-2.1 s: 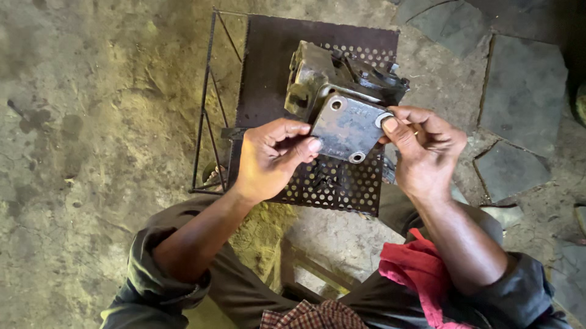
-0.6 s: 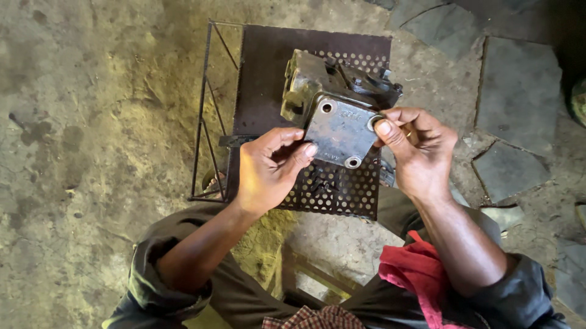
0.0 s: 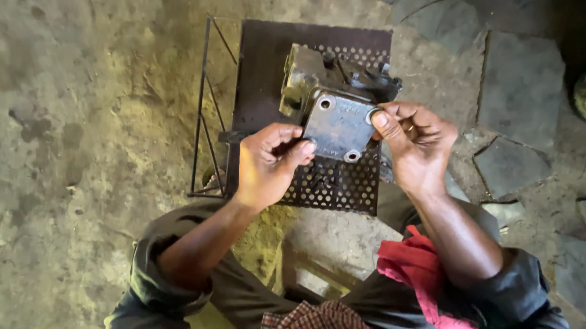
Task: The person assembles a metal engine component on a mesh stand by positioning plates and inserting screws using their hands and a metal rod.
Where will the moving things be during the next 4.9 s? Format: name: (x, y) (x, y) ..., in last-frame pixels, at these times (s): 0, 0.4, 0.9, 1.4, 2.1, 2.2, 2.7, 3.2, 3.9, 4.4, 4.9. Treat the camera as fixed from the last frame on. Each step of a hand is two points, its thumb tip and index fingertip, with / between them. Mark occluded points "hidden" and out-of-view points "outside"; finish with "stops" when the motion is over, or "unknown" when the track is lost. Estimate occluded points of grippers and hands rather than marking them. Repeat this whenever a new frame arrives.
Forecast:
square metal plate with four holes: (339, 128) (339, 129) (346, 130) (343, 127) (349, 125) (348, 123) (325, 131) hidden hidden (322, 155) (321, 144)
left hand: (308, 146)/(304, 138) (309, 145)/(305, 139) (315, 148)/(310, 138) (308, 144)/(306, 134) (317, 141)/(314, 133) (315, 140)/(312, 130) (297, 152)/(294, 141) (292, 154)/(289, 141) (290, 171)/(288, 152) (285, 171)/(279, 159) (284, 157)/(285, 155)
right hand: (378, 119)/(381, 114) (378, 116)/(382, 115) (386, 119)/(388, 116) (396, 126)/(390, 119) (456, 125)/(455, 122) (469, 125)/(469, 120) (449, 182)/(457, 180) (404, 207)/(426, 211) (421, 184)/(434, 189) (402, 171)/(410, 172) (441, 169)/(440, 168)

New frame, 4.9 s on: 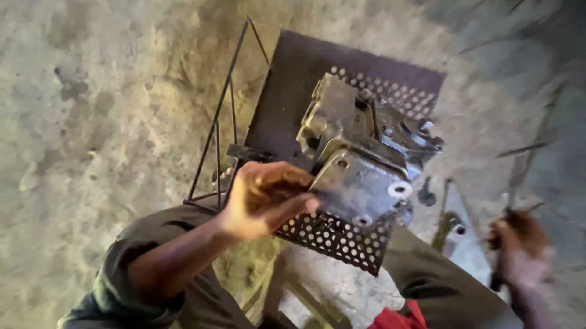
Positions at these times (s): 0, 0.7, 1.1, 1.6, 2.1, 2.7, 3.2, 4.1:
square metal plate with four holes: (358, 189) (364, 156) (374, 161) (375, 164) (376, 162) (377, 165) (372, 164) (369, 158)
T-handle socket wrench: (513, 196) (505, 225) (497, 283) (467, 215) (473, 260) (490, 275) (472, 235) (492, 274)
left hand: (309, 195)/(310, 192) (318, 170)/(318, 156) (327, 173)/(327, 159) (332, 174)/(331, 159) (332, 173)/(331, 160) (331, 174)/(330, 159) (330, 170)/(328, 157) (328, 170)/(328, 157)
right hand: (500, 222)/(500, 219) (491, 241)/(480, 246) (480, 280)/(482, 269) (473, 263)/(473, 265) (476, 281)/(482, 277) (475, 274)/(471, 268) (471, 262)/(472, 256) (476, 260)/(480, 258)

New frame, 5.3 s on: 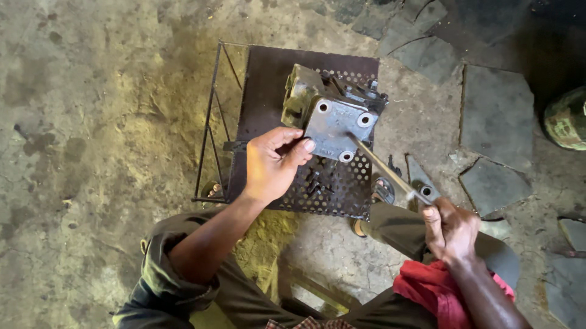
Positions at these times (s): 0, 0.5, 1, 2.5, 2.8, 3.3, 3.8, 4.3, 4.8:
square metal plate with four holes: (338, 131) (337, 129) (340, 130) (339, 132) (339, 134) (341, 134) (340, 134) (339, 131) (349, 123)
T-handle socket wrench: (421, 198) (449, 230) (398, 173) (502, 117) (424, 77) (445, 63) (444, 68) (420, 120) (357, 205)
right hand: (429, 209)/(433, 215) (434, 218)/(435, 207) (412, 195)/(416, 197) (424, 174)/(421, 179) (379, 130)/(375, 123) (382, 130)/(378, 124) (383, 129)/(379, 124) (408, 164)/(394, 165) (387, 220)/(384, 224)

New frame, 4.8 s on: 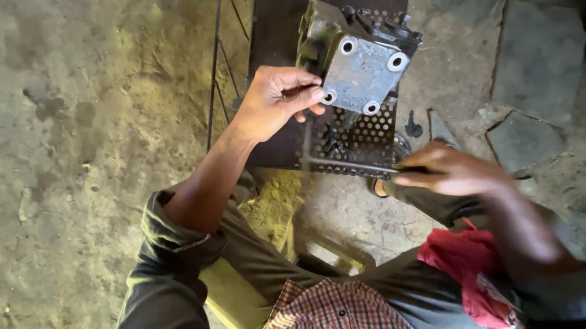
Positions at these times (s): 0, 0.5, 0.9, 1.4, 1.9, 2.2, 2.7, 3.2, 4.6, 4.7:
square metal plate with four holes: (363, 75) (358, 75) (357, 75) (356, 76) (360, 68) (363, 60) (363, 59) (364, 60) (353, 53) (351, 51)
T-handle socket wrench: (371, 168) (315, 153) stops
small dark bolt: hidden hidden hidden hidden (335, 102) (321, 90) (317, 85) (318, 89) (327, 84) (327, 85)
left hand: (319, 93)/(322, 87) (313, 92)/(320, 86) (314, 95)/(319, 88) (314, 94)/(320, 87) (314, 92)/(319, 84) (317, 91)/(321, 80) (319, 93)/(323, 83) (321, 102)/(325, 91) (324, 93)/(301, 93) (328, 93)/(300, 95)
right hand: (403, 184)/(400, 189) (331, 166)/(326, 154) (334, 159)/(335, 153) (348, 155)/(340, 144) (335, 107)/(342, 91) (324, 97)/(327, 83) (323, 85)/(326, 74) (323, 95)/(325, 80) (354, 188)/(337, 176) (357, 192)/(341, 177)

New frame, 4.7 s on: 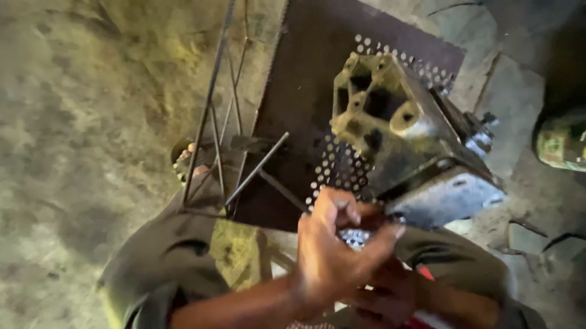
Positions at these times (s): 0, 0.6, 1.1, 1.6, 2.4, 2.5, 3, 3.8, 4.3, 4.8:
square metal plate with four holes: (446, 197) (441, 202) (467, 219) (496, 232) (472, 217) (469, 210) (477, 216) stops
T-handle socket wrench: (298, 203) (298, 203) (298, 203) (298, 203) (298, 203) (298, 203) (315, 211) outside (479, 289) (429, 202)
small dark bolt: (398, 218) (396, 223) (424, 234) (440, 239) hidden hidden hidden hidden hidden hidden
left hand: (397, 229)/(356, 213) (402, 234)/(382, 212) (426, 249)/(404, 243) (451, 257)/(423, 231) (411, 245)/(422, 230) (413, 236)/(416, 225) (415, 237)/(426, 237) (406, 234)/(434, 237) (415, 235)/(419, 227) (419, 235)/(420, 225)
right hand: (370, 304)/(358, 287) (394, 265)/(379, 244) (415, 270)/(399, 249) (395, 296)/(396, 284) (411, 255)/(411, 251) (414, 252)/(416, 249) (347, 264)/(355, 239) outside outside/(457, 315) (443, 260)/(430, 274)

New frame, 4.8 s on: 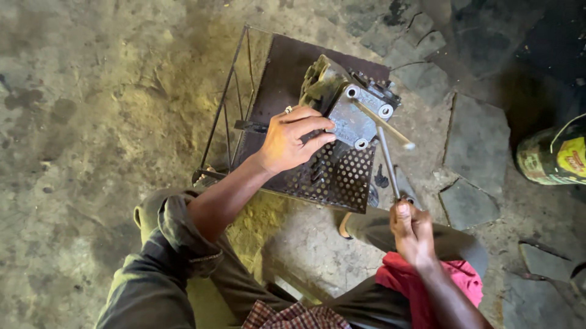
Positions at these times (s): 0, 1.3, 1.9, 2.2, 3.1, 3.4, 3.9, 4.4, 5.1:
T-handle socket wrench: (392, 175) (437, 220) (400, 192) (419, 205) (378, 199) (424, 215) (389, 196) (375, 188) (406, 228)
right hand: (399, 206)/(397, 227) (424, 235)/(412, 232) (406, 213)/(401, 227) (419, 220)/(405, 224) (391, 209)/(394, 225) (424, 227)/(415, 238) (406, 218)/(409, 232) (387, 207)/(388, 217) (414, 222)/(420, 235)

